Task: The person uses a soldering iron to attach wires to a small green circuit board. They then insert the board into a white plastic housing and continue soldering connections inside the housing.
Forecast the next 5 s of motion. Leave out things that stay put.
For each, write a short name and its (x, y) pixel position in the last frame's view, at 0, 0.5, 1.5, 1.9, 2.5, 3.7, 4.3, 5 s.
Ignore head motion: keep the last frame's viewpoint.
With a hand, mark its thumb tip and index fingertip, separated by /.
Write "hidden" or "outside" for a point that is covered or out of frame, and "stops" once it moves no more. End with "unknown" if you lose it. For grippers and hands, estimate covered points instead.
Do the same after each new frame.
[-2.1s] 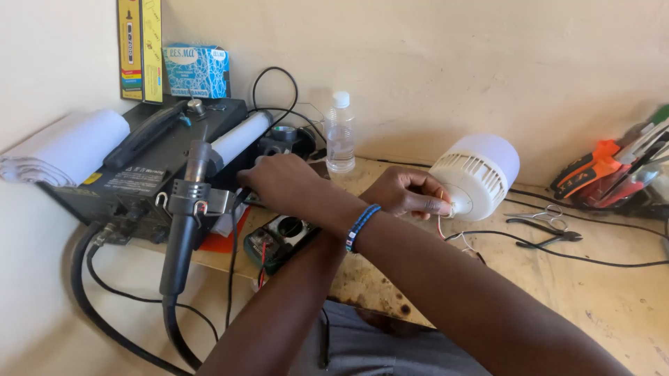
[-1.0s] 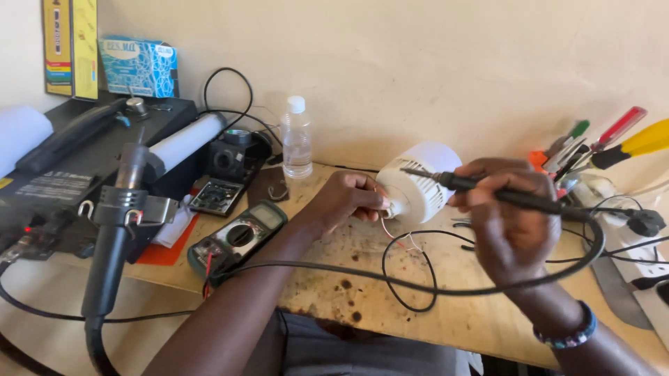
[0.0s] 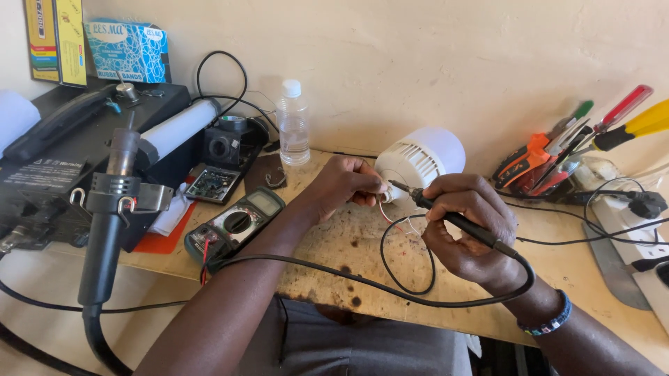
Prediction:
black soldering iron: (450, 216) (449, 216) (439, 215) (447, 220) (444, 221) (447, 216) (442, 171) (407, 177)
large white LED bulb: (420, 164) (420, 164) (419, 162) (420, 163) (421, 163) (423, 165) (422, 168) (430, 154)
left hand: (382, 187)/(384, 185) (383, 186)/(384, 185) (380, 188)/(382, 187) (383, 185)/(385, 184) (384, 187)/(385, 183) (382, 190)/(381, 185) (387, 193)/(386, 185) (394, 196)/(393, 192)
right hand: (441, 208)/(432, 217) (439, 207)/(430, 218) (441, 209)/(422, 226) (441, 212)/(432, 226) (439, 214)/(428, 228) (447, 208)/(432, 221) (436, 186)/(413, 185) (409, 213)/(387, 184)

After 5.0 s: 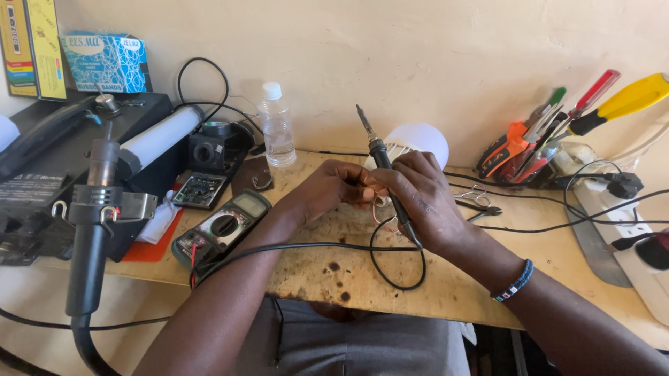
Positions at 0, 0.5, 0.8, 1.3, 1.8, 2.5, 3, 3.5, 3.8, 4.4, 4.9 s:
black soldering iron: (387, 172) (414, 163) (425, 166) (437, 185) (433, 203) (426, 203) (428, 201) (428, 206) (426, 206) (427, 200) (432, 190)
large white LED bulb: (412, 149) (401, 160) stops
left hand: (379, 192)/(379, 189) (375, 194)/(379, 181) (374, 185)/(376, 178) stops
right hand: (390, 208)/(369, 181) (400, 174)/(392, 160) (415, 176)/(411, 139) (413, 178)/(415, 165) (407, 193)/(403, 189) (404, 197)/(398, 193) (407, 193)/(402, 188) (405, 198)/(399, 195) (404, 199)/(398, 196) (409, 198)/(405, 193) (416, 188)/(412, 176)

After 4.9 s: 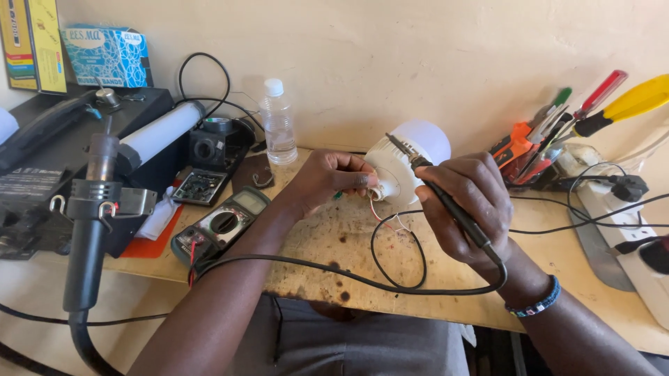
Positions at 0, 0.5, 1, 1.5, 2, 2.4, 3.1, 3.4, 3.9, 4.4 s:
black soldering iron: (437, 190) (435, 189) (252, 147) (199, 137) (187, 157) stops
small round green circuit board: (338, 194) (338, 194) (338, 194) (338, 194) (338, 194) (341, 192) (368, 151) (378, 159) stops
left hand: (376, 182)/(376, 176) (371, 160)/(373, 164) (358, 156)/(367, 168) (365, 152)/(359, 165) (347, 155)/(354, 150) (341, 200)/(345, 193) (364, 156)/(363, 133) (373, 165)/(372, 146) (371, 167)/(376, 151) (370, 166)/(377, 150)
right hand: (421, 188)/(417, 175) (417, 184)/(416, 167) (229, 152)/(229, 142) (184, 150)/(195, 142) (336, 123)/(323, 109) (402, 147)/(396, 136) (398, 158)/(393, 144) (386, 163)/(385, 149) stops

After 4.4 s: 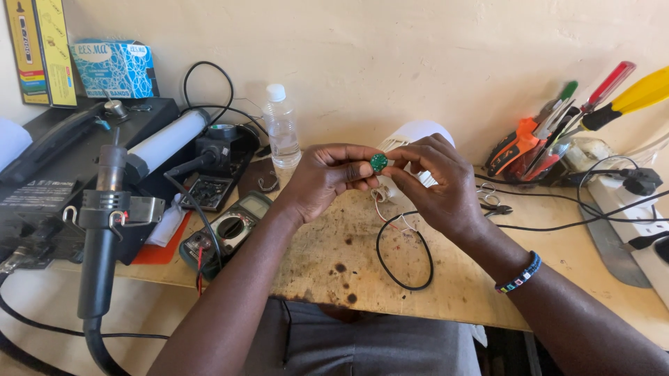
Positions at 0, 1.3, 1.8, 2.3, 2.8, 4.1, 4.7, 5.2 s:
right hand: (384, 165)/(388, 152) (395, 155)/(397, 147) (397, 155)/(397, 149) (396, 156)/(396, 149) (392, 159)/(392, 155) (386, 164)/(386, 159) (382, 169)/(387, 155) (383, 169)/(387, 155)

